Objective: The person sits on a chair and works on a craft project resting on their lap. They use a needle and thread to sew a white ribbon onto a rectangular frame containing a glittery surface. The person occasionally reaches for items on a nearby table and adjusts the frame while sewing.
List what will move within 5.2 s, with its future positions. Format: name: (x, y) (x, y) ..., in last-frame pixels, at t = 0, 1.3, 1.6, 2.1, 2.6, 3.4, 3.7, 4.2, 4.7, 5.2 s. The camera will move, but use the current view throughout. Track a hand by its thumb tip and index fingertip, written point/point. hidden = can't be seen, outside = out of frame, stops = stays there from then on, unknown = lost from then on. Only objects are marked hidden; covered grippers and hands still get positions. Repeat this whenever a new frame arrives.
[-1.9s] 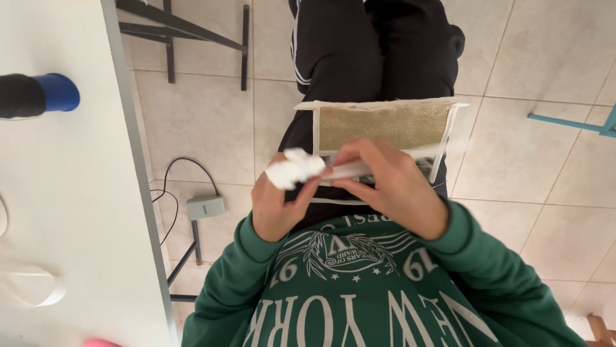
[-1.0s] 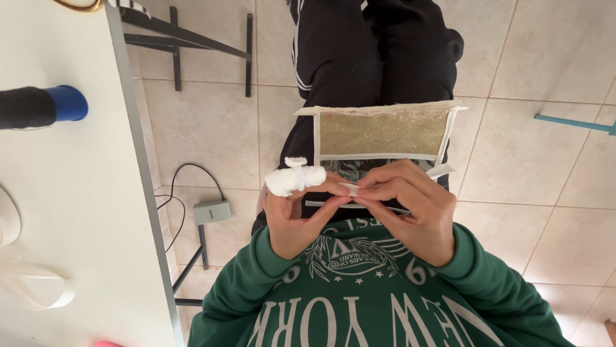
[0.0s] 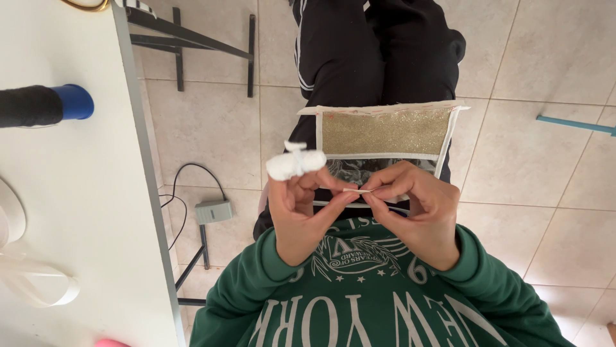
white ribbon strip: (364, 191) (368, 198) (371, 197) (376, 197) (376, 196) (378, 198) (375, 195) (368, 195) (353, 191) (340, 203)
left hand: (354, 196)/(311, 157) (363, 204)/(318, 164) (353, 203)/(314, 175) (376, 203)/(338, 159) (358, 197)/(322, 174) (384, 204)/(348, 167) (365, 200)/(336, 171) (356, 199)/(326, 174) (385, 201)/(358, 170) (374, 208)/(346, 189)
right hand: (364, 198)/(376, 199) (371, 196)/(380, 194) (375, 197)/(387, 198) (373, 200)/(384, 201) (381, 198)/(387, 197) (384, 200)/(389, 196) (384, 198)/(390, 194) (394, 198)/(400, 196) (385, 205)/(393, 200) (389, 202)/(397, 203)

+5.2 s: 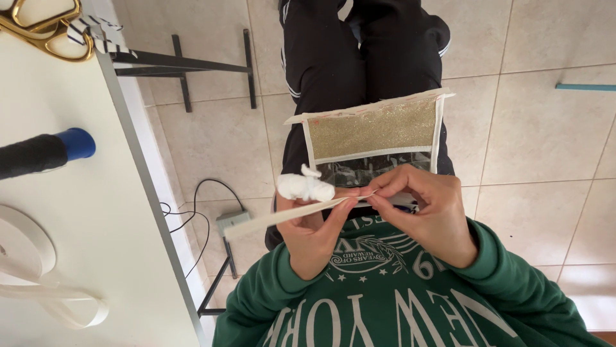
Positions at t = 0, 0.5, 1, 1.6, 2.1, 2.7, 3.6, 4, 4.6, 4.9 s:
white ribbon strip: (322, 205) (314, 189) (305, 196) (301, 193) (302, 200) (309, 193) (359, 174) (345, 159) (328, 149) (369, 94)
left hand: (355, 206)/(325, 191) (373, 201)/(350, 179) (360, 205)/(332, 188) (353, 205)/(319, 182) (367, 203)/(355, 189) (334, 188)/(303, 171) (340, 183)/(328, 163) (316, 170)/(300, 148) (310, 153)/(280, 138) (307, 136)/(269, 109)
right hand: (371, 198)/(380, 198) (373, 203)/(379, 198) (373, 204)/(380, 202) (384, 204)/(386, 200) (386, 203)/(391, 201) (403, 190)/(402, 181) (361, 184)/(354, 182) (358, 163)/(347, 157) (335, 143)/(326, 138) (315, 115)/(311, 114)

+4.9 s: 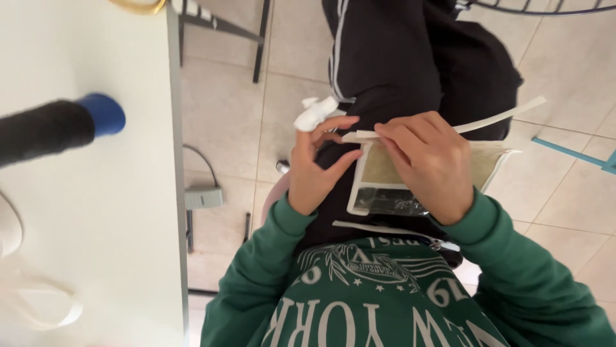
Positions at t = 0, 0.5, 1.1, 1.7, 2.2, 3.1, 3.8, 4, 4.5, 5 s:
white ribbon strip: (454, 130) (434, 138) (443, 145) (435, 146) (451, 150) (420, 163) (442, 156) (394, 131) (492, 145) (448, 130)
gold glitter and clear panel with white trim: (393, 177) (393, 177) (393, 177) (381, 182) (389, 180) (386, 180) (400, 178) stops
left hand: (361, 148)/(329, 105) (356, 146)/(332, 122) (346, 147)/(323, 120) (346, 151)/(332, 129) (354, 150)/(337, 144) (341, 168)/(338, 114) (367, 142)/(374, 119) (362, 144)/(363, 137) (379, 135)/(370, 152) (377, 133)/(367, 150)
right hand: (381, 129)/(379, 128) (363, 145)/(356, 140) (355, 145)/(358, 143) (351, 146)/(357, 145) (366, 152)/(367, 150) (487, 216)/(486, 223) (486, 145)/(474, 132) (407, 127)/(417, 124) (393, 127)/(398, 124) (398, 124)/(399, 128)

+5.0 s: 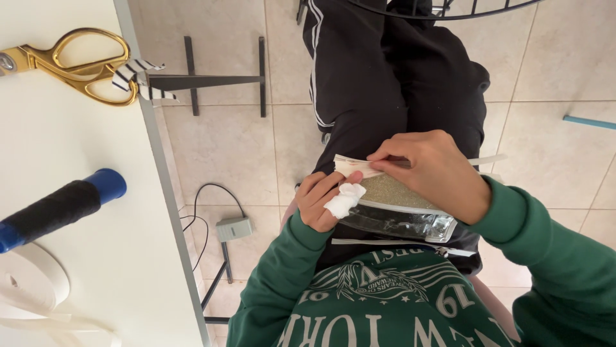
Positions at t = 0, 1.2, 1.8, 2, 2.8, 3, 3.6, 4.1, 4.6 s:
white ribbon strip: (424, 162) (459, 167) (457, 169) (460, 170) (443, 172) (441, 174) (440, 178) (460, 181) (448, 182)
gold glitter and clear panel with white trim: (397, 200) (401, 206) (399, 209) (401, 210) (396, 214) (397, 216) (398, 220) (409, 219) (406, 221)
left hand: (362, 171)/(353, 190) (371, 176)/(333, 167) (361, 182)/(333, 155) (358, 182)/(330, 156) (349, 180)/(323, 158) (349, 182)/(327, 157) (347, 182)/(331, 167) (351, 189)/(336, 173) (359, 191)/(344, 179)
right hand: (376, 163)/(377, 167) (379, 170)/(376, 176) (372, 170)/(373, 177) (374, 170)/(374, 176) (362, 172)/(364, 178) (364, 176)/(367, 181) (365, 183)/(364, 188) (369, 187)/(369, 191) (369, 189)/(371, 191)

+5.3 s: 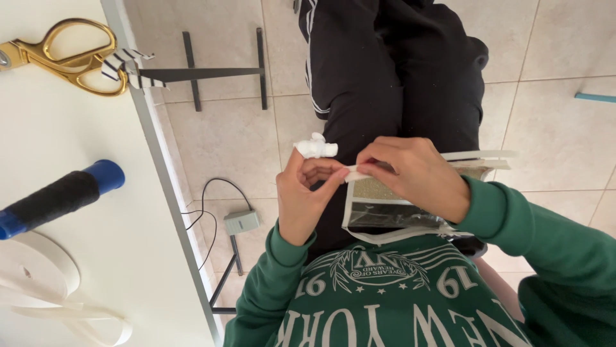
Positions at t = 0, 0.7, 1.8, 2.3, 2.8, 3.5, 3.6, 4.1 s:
white ribbon strip: (443, 156) (431, 133) (419, 129) (419, 129) (373, 141) (378, 158) (378, 162) (405, 206)
gold glitter and clear panel with white trim: (404, 204) (398, 192) (399, 193) (399, 193) (399, 194) (393, 197) (393, 201) (403, 227)
sewing needle with thread: hidden (506, 198) (561, 279) (533, 207) hidden hidden hidden hidden
left hand: (350, 170)/(329, 159) (334, 149)/(316, 124) (438, 266)/(436, 233) (315, 179)/(299, 163) (333, 152)/(322, 136) (353, 164)/(326, 161) (355, 170)/(329, 163) (363, 215)/(341, 187)
right hand: (363, 166)/(364, 169) (513, 207)/(516, 200) outside (576, 228)/(592, 229) (372, 139)/(374, 137) (372, 161)/(383, 159) (375, 171)/(386, 168) (405, 210)/(412, 205)

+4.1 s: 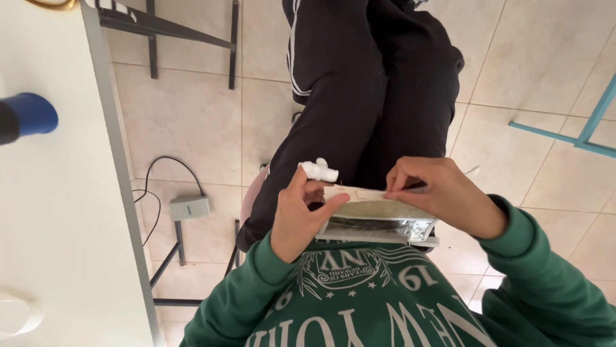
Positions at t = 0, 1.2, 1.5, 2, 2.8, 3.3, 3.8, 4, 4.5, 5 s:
white ribbon strip: (385, 195) (385, 226) (386, 227) (386, 228) (449, 200) (453, 202) (453, 202) (454, 208) (447, 202) (447, 199)
gold glitter and clear panel with white trim: (379, 215) (386, 235) (387, 236) (387, 237) (380, 231) (382, 232) (384, 238) (384, 238) (381, 236) (382, 231)
left hand: (347, 197)/(326, 167) (365, 233)/(352, 212) (366, 235)/(353, 209) (361, 239)/(354, 218) (348, 215)/(335, 196) (360, 225)/(336, 191) (361, 228)/(337, 194) (362, 229)/(342, 196) (358, 226)/(334, 196) (351, 212)/(334, 206)
right hand: (390, 196)/(398, 192) (384, 223)/(388, 225) (387, 224)/(388, 228) (387, 236)/(388, 228) (365, 214)/(372, 212) (368, 213)/(370, 213) (368, 217)/(369, 217) (367, 219)/(369, 219) (366, 217)/(369, 220) (364, 212)/(369, 212)

